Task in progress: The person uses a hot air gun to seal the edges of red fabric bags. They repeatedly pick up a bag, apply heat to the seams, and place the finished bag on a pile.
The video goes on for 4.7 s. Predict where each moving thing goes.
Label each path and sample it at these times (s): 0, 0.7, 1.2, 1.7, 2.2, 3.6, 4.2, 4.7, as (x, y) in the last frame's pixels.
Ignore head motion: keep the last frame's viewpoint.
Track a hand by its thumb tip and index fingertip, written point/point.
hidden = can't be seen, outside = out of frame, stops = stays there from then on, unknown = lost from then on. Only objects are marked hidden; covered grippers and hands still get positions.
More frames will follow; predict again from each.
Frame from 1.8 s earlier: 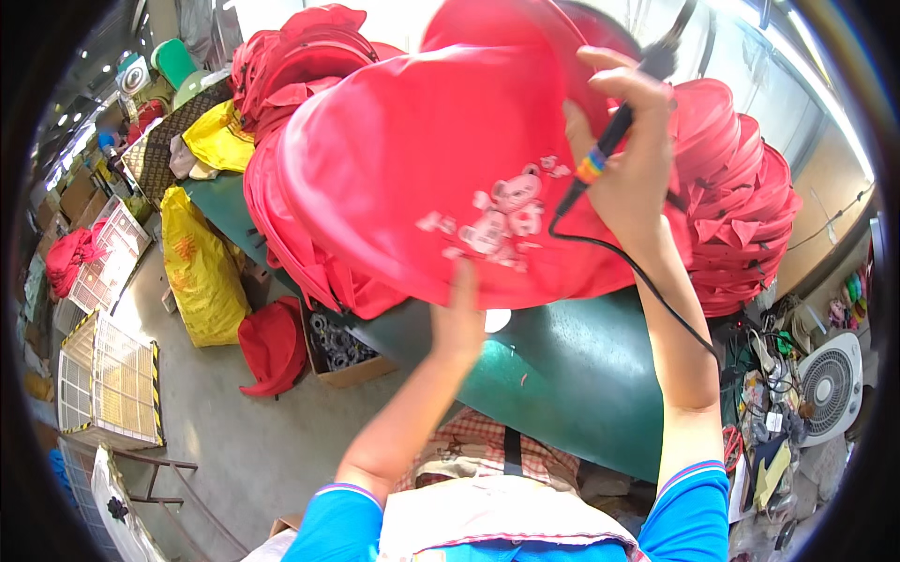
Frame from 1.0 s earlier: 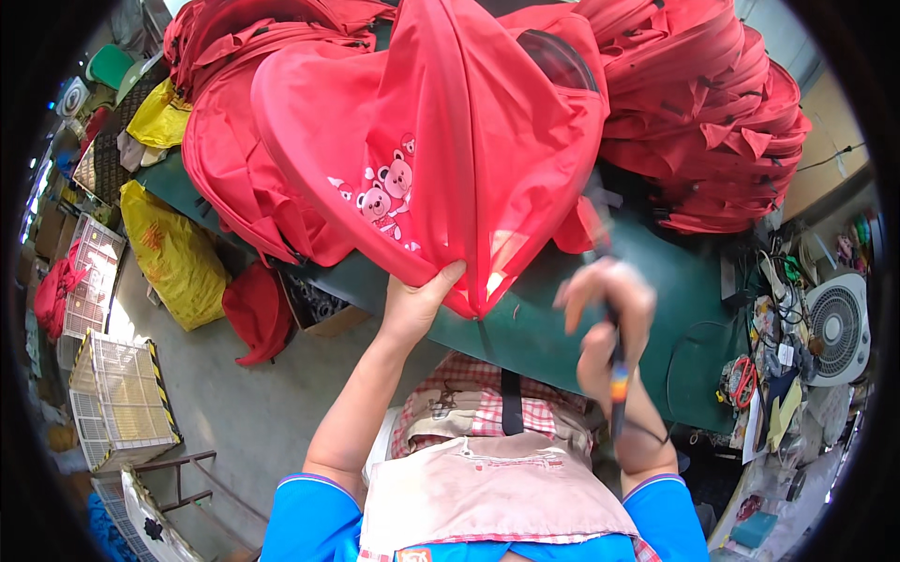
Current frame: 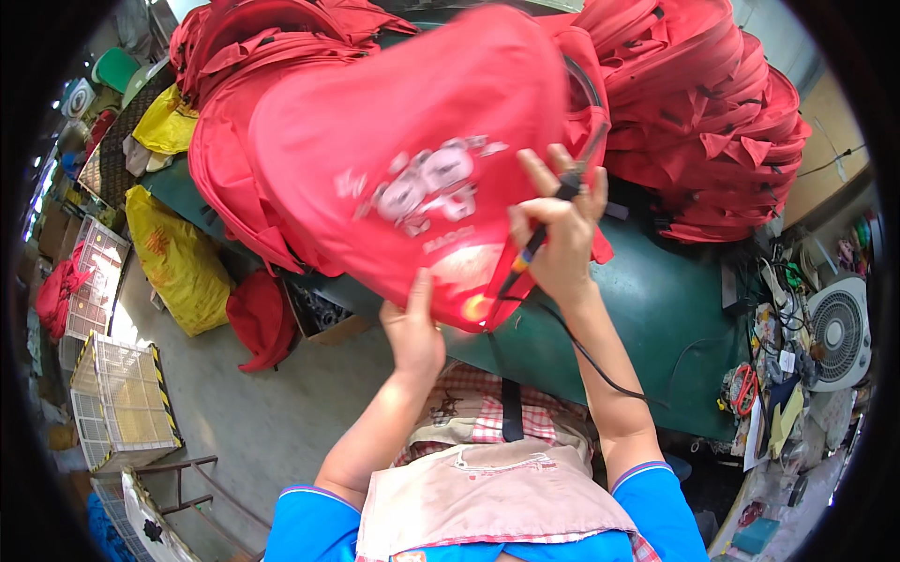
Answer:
black soldering iron with rainbow band: (548, 218) (516, 359) (693, 286) (730, 314) (788, 329) (550, 210) (576, 153) (592, 336)
red fabric bag with bear print: (422, 169) (479, 169) (515, 153) (676, 55) (638, 19) (613, 59) stops
red fabric bag with bear print: (236, 169) (236, 169) (236, 169) (236, 169) (236, 169) (403, 165) (403, 168) (401, 177)
left hand: (437, 273)/(430, 254) (459, 237)/(454, 221) (477, 223)/(457, 189) outside/(577, 15) (573, 98)/(565, 63) (464, 293)/(440, 268) (448, 265)/(445, 232) (477, 266)/(467, 240)
right hand: (515, 209)/(527, 212) (494, 332)/(478, 320) (709, 277)/(668, 261) (751, 321)/(728, 299) (799, 342)/(793, 321) (480, 206)/(529, 209) (519, 149)/(549, 148) (581, 335)/(574, 289)

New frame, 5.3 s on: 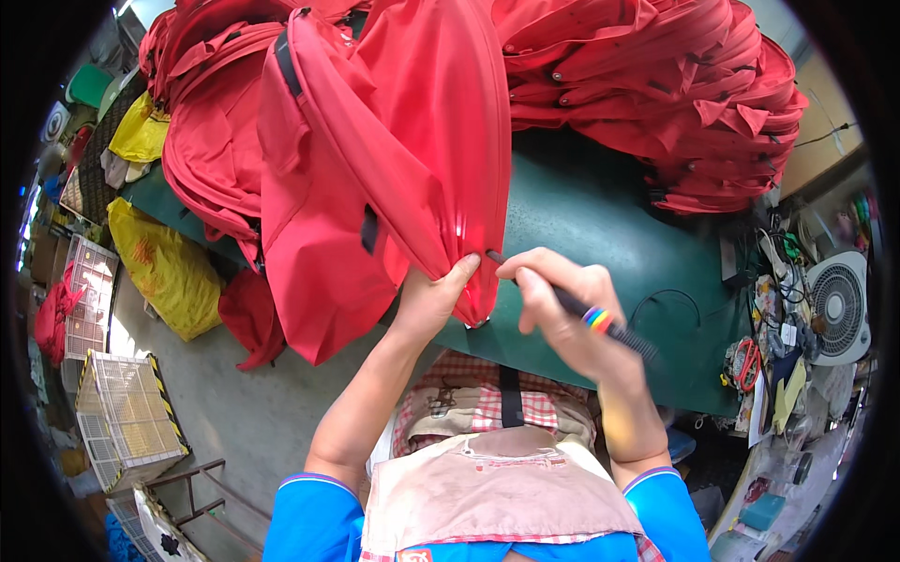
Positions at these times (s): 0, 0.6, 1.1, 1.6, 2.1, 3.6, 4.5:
black soldering iron with rainbow band: (567, 299) (544, 254) (593, 334) (521, 329) (488, 17) (590, 312) (573, 248)
red fabric bag with bear print: (387, 162) (410, 154) (423, 160) (417, 161) (372, 224) (396, 154) (403, 163)
left hand: (476, 257)/(467, 233) (416, 261)/(403, 233) (438, 228)/(410, 196) (451, 230)/(433, 209) (437, 407)/(424, 311) (453, 260)/(437, 226) (466, 264)/(451, 236)
right hand: (526, 285)/(520, 289) (501, 238)/(551, 232) (577, 316)/(571, 278) (489, 288)/(475, 278) (445, 48)/(444, 11) (557, 303)/(567, 265) (507, 235)/(520, 226)

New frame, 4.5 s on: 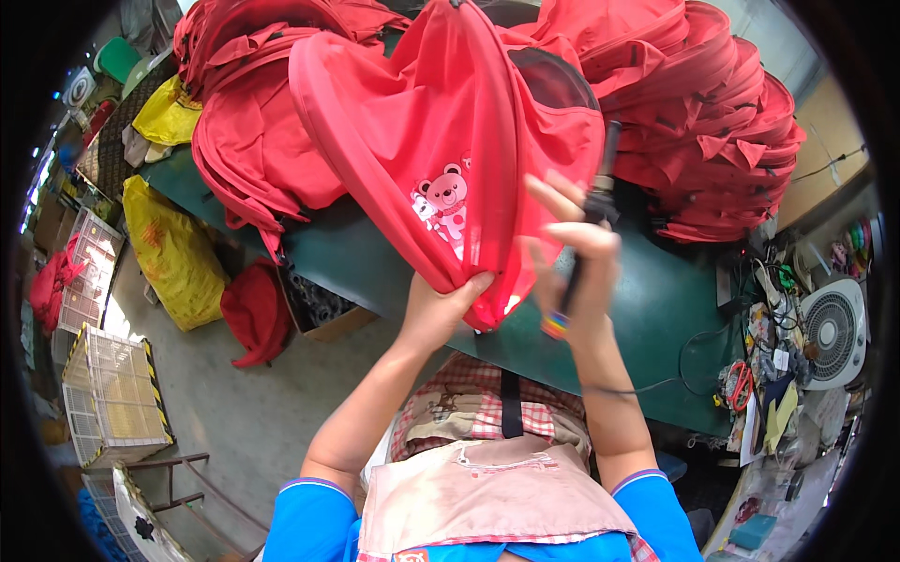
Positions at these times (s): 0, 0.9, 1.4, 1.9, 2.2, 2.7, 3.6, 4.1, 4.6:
black soldering iron with rainbow band: (585, 250) (519, 349) (624, 190) (681, 222) (692, 260) (634, 247) (605, 252) (536, 239) (654, 252)
red fabric bag with bear print: (453, 162) (511, 153) (502, 130) outside (613, 18) (653, 82) stops
red fabric bag with bear print: (260, 148) (260, 148) (260, 148) (260, 148) (260, 148) (305, 133) (291, 108) (395, 101) (452, 100)
left hand: (483, 268)/(470, 243) (483, 233)/(476, 226) (456, 225)/(440, 197) (625, 21)/(623, 10) (664, 64)/(656, 57) (276, 198)/(244, 203) (311, 164)/(290, 159) (522, 308)/(494, 276) (408, 258)/(406, 235)
right hand: (529, 237)/(540, 229) (502, 320)/(486, 308) (598, 179)/(615, 163) (685, 237)/(671, 209) (695, 271)/(691, 251) (637, 260)/(632, 234) (596, 253)/(588, 236) (484, 226)/(516, 221) (598, 225)/(642, 239)

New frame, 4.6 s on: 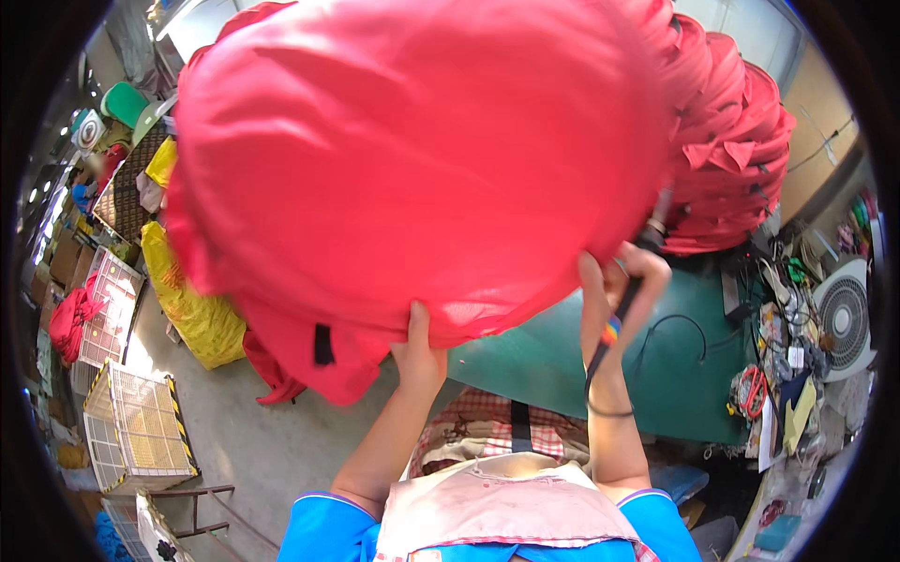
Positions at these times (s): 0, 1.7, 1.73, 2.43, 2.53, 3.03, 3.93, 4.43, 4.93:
black soldering iron with rainbow band: (636, 278) (575, 309) (574, 309) (569, 380) (565, 330) (522, 305) (548, 357) (433, 92) (589, 74)
red fabric bag with bear print: (415, 176) (448, 222) (452, 220) (459, 227) (461, 227) (450, 221) (457, 230) (424, 269) (388, 179)
left hand: (410, 303)/(408, 280) (446, 317)/(429, 285) (445, 319)/(425, 287) (466, 307)/(444, 269) (465, 308)/(443, 271) (416, 300)/(419, 275) (488, 296)/(480, 282) (443, 459)/(445, 402) (478, 303)/(462, 260)
right hand: (579, 259)/(623, 267) (545, 282)/(552, 279) (544, 285)/(554, 279) (542, 375)/(544, 352) (525, 327)/(539, 323) (483, 307)/(502, 302) (510, 343)/(503, 349) (423, 128)/(406, 98) (496, 46)/(536, 19)

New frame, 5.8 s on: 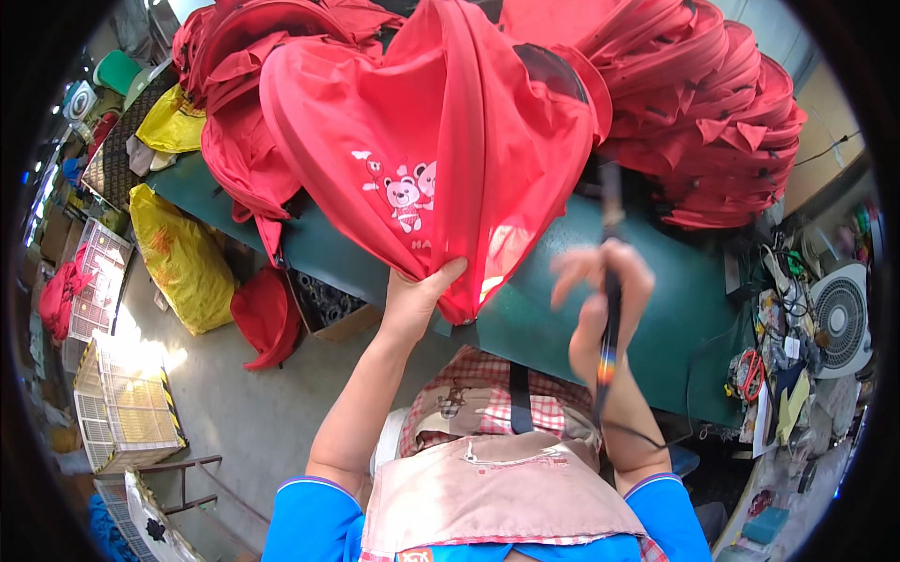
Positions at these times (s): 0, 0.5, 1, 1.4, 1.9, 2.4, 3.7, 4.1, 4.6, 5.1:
black soldering iron with rainbow band: (612, 292) (523, 343) (530, 218) (567, 333) (515, 341) (502, 154) (626, 206) (539, 209) (660, 212) (601, 191)
red fabric bag with bear print: (436, 155) (445, 158) (445, 152) (451, 161) (477, 149) (459, 88) (628, 5) stops
red fabric bag with bear print: (246, 157) (246, 157) (246, 157) (246, 157) (246, 157) (246, 157) (298, 119) (414, 94) (431, 86) (438, 131)
left hand: (464, 260)/(444, 224) (472, 262)/(455, 231) (455, 263)/(446, 243) (444, 250)/(439, 233) (468, 246)/(465, 239) (426, 202)/(415, 181) (269, 178)/(251, 176) (517, 279)/(485, 240) (414, 238)/(391, 212) (501, 254)/(488, 221)
right hand: (581, 300)/(594, 245) (502, 315)/(489, 298) (505, 212)/(514, 199) (534, 312)/(537, 278) (486, 315)/(473, 301) (508, 141)/(522, 118) (623, 213)/(616, 190) (486, 204)/(520, 201) (600, 186)/(645, 197) (571, 187)/(596, 180)

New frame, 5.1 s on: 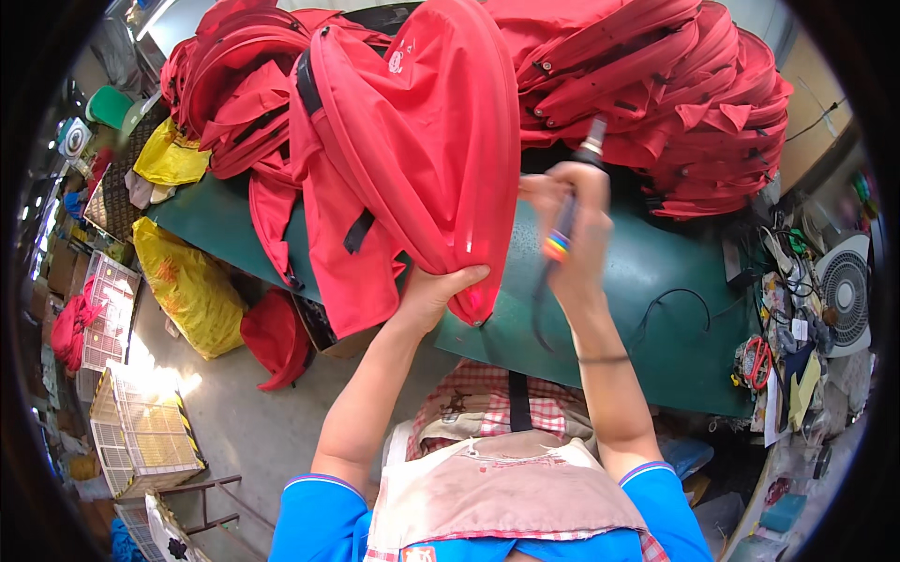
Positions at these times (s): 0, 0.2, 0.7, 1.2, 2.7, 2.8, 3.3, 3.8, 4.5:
black soldering iron with rainbow band: (574, 197) (576, 335) (560, 300) (557, 270) (405, 59) (435, 46) (518, 91) (596, 231) (550, 181)
red fabric bag with bear print: (408, 155) (406, 164) (410, 169) (430, 169) (370, 245) (341, 228) (316, 189) (390, 183) (389, 173)
left hand: (485, 266)/(473, 234) (478, 266)/(462, 235) (483, 272)/(471, 249) (436, 286)/(412, 254) (422, 425)/(413, 360) (339, 371)/(308, 326) (364, 243)/(390, 211) (456, 264)/(434, 231) (425, 273)/(403, 243)
right hand: (542, 196)/(568, 185) (571, 326)/(564, 286) (527, 294)/(519, 304) (507, 256)/(532, 243) (403, 94)/(389, 65) (410, 61)/(401, 32) (462, 104)/(476, 66) (564, 232)/(565, 191) (525, 192)/(529, 165)

